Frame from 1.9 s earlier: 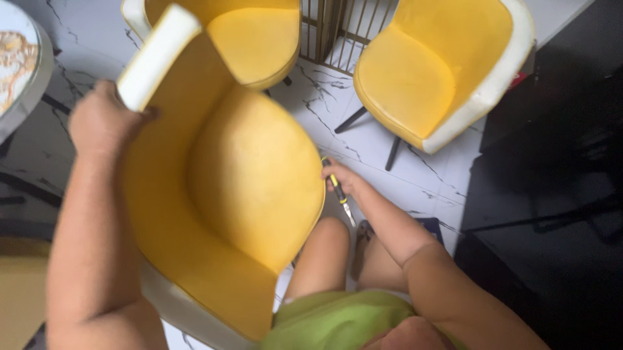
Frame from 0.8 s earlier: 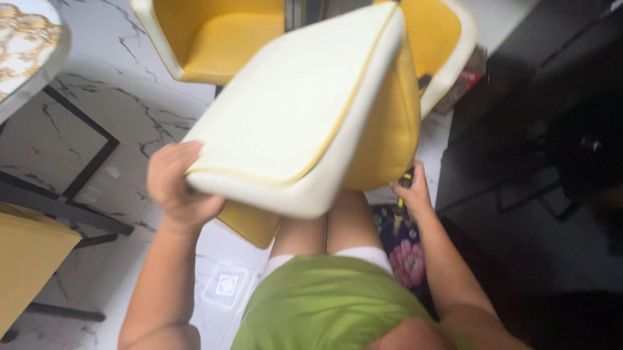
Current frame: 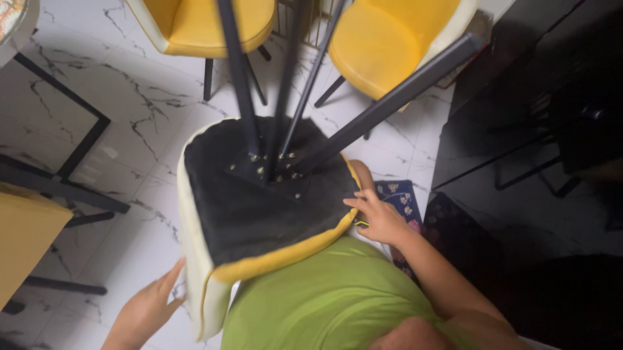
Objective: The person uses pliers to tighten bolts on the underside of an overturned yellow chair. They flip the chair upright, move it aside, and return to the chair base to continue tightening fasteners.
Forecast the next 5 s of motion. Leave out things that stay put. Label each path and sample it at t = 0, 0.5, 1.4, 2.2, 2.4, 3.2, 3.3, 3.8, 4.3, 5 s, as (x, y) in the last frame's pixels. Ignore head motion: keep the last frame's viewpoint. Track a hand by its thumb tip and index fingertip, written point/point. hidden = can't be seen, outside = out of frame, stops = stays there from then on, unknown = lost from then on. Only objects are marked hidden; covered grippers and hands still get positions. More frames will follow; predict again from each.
yellow and white chair with black legs: (273, 190) (265, 195) (300, 179) (295, 172) (301, 169) (319, 176) (317, 177) (316, 176) (322, 178) (331, 183)
pliers with black and yellow handles: (359, 220) (333, 217) (423, 185) (387, 179) (393, 187) (394, 167) (408, 170) (396, 204) (398, 210) (356, 144)
left hand: (180, 300)/(182, 256) (135, 139)/(136, 140) (239, 150)/(241, 154) (263, 175)/(257, 176) (257, 154)/(257, 157) (307, 166)/(314, 165) (311, 169)/(320, 170) (318, 177)/(327, 173) (326, 187)/(339, 185) (319, 170)/(327, 167)
right hand: (359, 228)/(345, 199) (334, 222)/(325, 205) (414, 170)/(419, 153) (366, 186)/(365, 177) (375, 189)/(369, 178) (396, 164)/(386, 158) (401, 172)/(393, 168) (385, 210)/(380, 186) (390, 219)/(383, 193) (360, 143)/(351, 122)

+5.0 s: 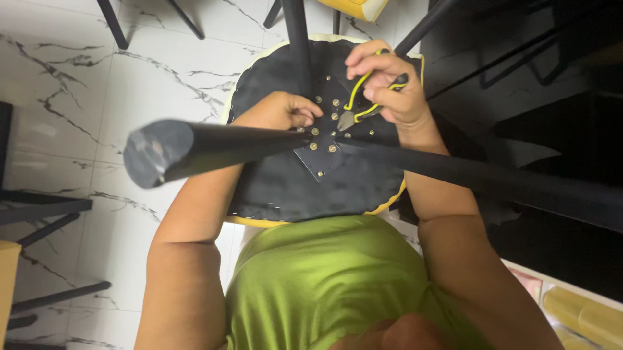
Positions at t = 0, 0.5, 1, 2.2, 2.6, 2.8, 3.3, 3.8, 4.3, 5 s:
yellow and white chair with black legs: (323, 136) (305, 135) (308, 136) (309, 134) (309, 133) (313, 132) (313, 133) (331, 135) (326, 134) (327, 128)
pliers with black and yellow handles: (366, 100) (351, 101) (359, 102) (360, 101) (365, 101) (367, 101) (389, 95) (393, 101) stops
left hand: (307, 123)/(316, 118) (312, 135)/(319, 125) (317, 133)/(320, 130) (317, 134)/(324, 130) (316, 135)/(323, 127) (321, 133)/(327, 129) (320, 134)/(323, 127) (337, 138)/(345, 134) (331, 133)/(337, 122) (335, 127)/(345, 126)
right hand: (368, 96)/(360, 73) (356, 110)/(340, 77) (369, 105)/(355, 71) (370, 103)/(362, 70) (375, 106)/(370, 71) (379, 105)/(374, 70) (399, 100)/(403, 62) (403, 104)/(403, 67) (397, 105)/(392, 70) (402, 106)/(402, 73)

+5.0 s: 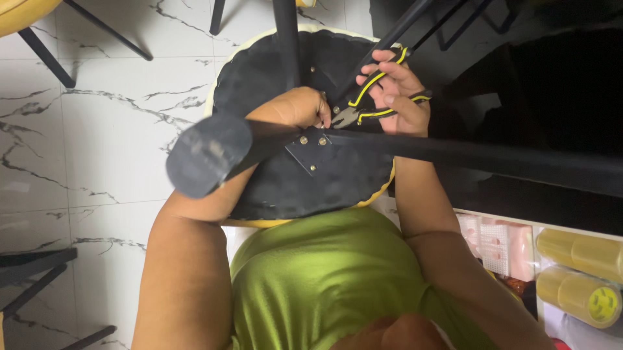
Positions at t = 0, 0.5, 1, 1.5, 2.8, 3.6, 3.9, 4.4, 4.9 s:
pliers with black and yellow handles: (373, 99) (361, 81) (347, 92) (332, 96) (369, 95) (346, 103) (336, 107) (341, 106) (343, 105)
left hand: (318, 127)/(328, 124) (319, 117)/(326, 111) (307, 118)/(326, 111) (282, 177)/(291, 151) (317, 165)/(312, 129) stops
right hand: (386, 101)/(383, 68) (377, 78)/(368, 44) (359, 94)/(342, 74) (352, 104)/(318, 87) (379, 97)/(375, 48) (355, 111)/(333, 73) (347, 119)/(311, 76) (345, 124)/(323, 66) (333, 114)/(338, 45)

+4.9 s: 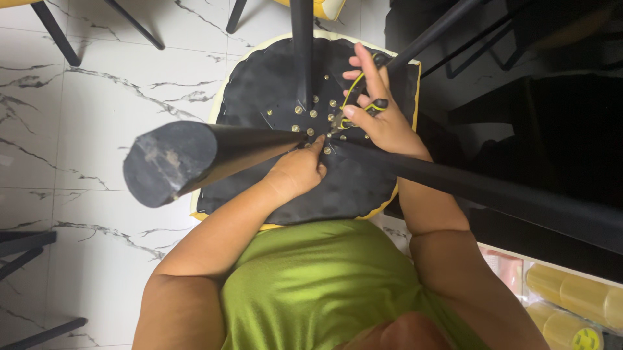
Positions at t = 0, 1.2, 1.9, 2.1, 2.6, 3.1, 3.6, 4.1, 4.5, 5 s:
pliers with black and yellow handles: (354, 105) (342, 101) (342, 104) (340, 102) (339, 107) (342, 106) (349, 114) (349, 118) (348, 124) (350, 114)
left hand: (319, 166)/(320, 133) (335, 126)/(337, 115) (334, 132)/(336, 120) (331, 131)/(334, 120) (329, 133)/(333, 123) (329, 129)/(334, 119) (333, 137)/(339, 117) (331, 139)/(332, 124) (330, 139)/(337, 128) (337, 125)/(345, 119)
right hand: (344, 113)/(356, 48) (353, 93)/(342, 59) (355, 93)/(332, 75) (354, 92)/(332, 75) (358, 92)/(336, 76) (374, 96)/(387, 23) (385, 112)/(354, 106) (377, 108)/(349, 116) (371, 118)/(344, 118) (371, 104)/(346, 91)

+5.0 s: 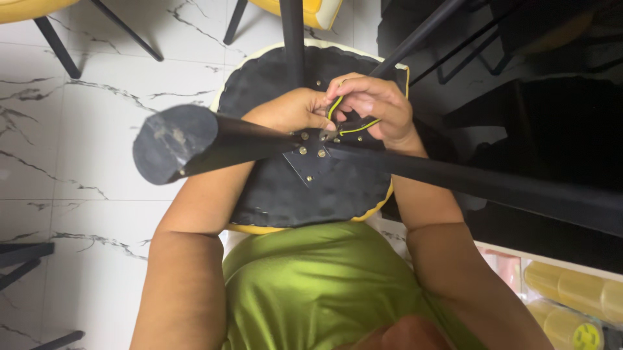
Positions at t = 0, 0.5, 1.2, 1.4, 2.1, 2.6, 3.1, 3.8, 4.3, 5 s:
left hand: (333, 128)/(340, 121) (327, 139)/(330, 133) (330, 130)/(339, 117) (328, 126)/(336, 121) (335, 140)/(332, 127) (333, 135)/(331, 125) (335, 139)/(331, 129) (285, 196)/(292, 180) (342, 105)/(342, 77) (338, 110)/(339, 112)
right hand: (365, 106)/(341, 94) (370, 110)/(349, 105) (362, 122)/(343, 88) (355, 122)/(344, 90) (354, 89)/(338, 85) (360, 65)/(346, 71) (358, 68)/(347, 90) (363, 63)/(354, 84) stops

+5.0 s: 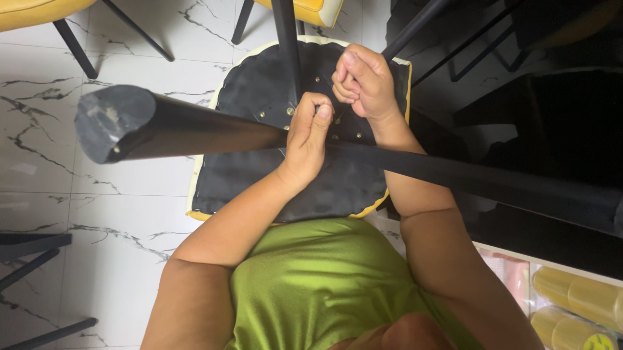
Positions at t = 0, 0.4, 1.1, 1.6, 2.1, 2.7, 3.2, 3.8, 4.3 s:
left hand: (326, 107)/(329, 109) (337, 98)/(342, 101) (341, 50)/(336, 83) (320, 93)/(327, 111) (320, 100)/(327, 115) (330, 78)/(323, 103) (343, 82)/(342, 105) (329, 89)/(335, 108) (330, 87)/(330, 109)
right hand: (350, 55)/(345, 77) (355, 61)/(349, 84) (376, 99)/(365, 116) (342, 68)/(350, 93) (332, 67)/(343, 90) (377, 100)/(371, 121) (364, 71)/(361, 96) (352, 51)/(356, 78) (361, 54)/(361, 83)

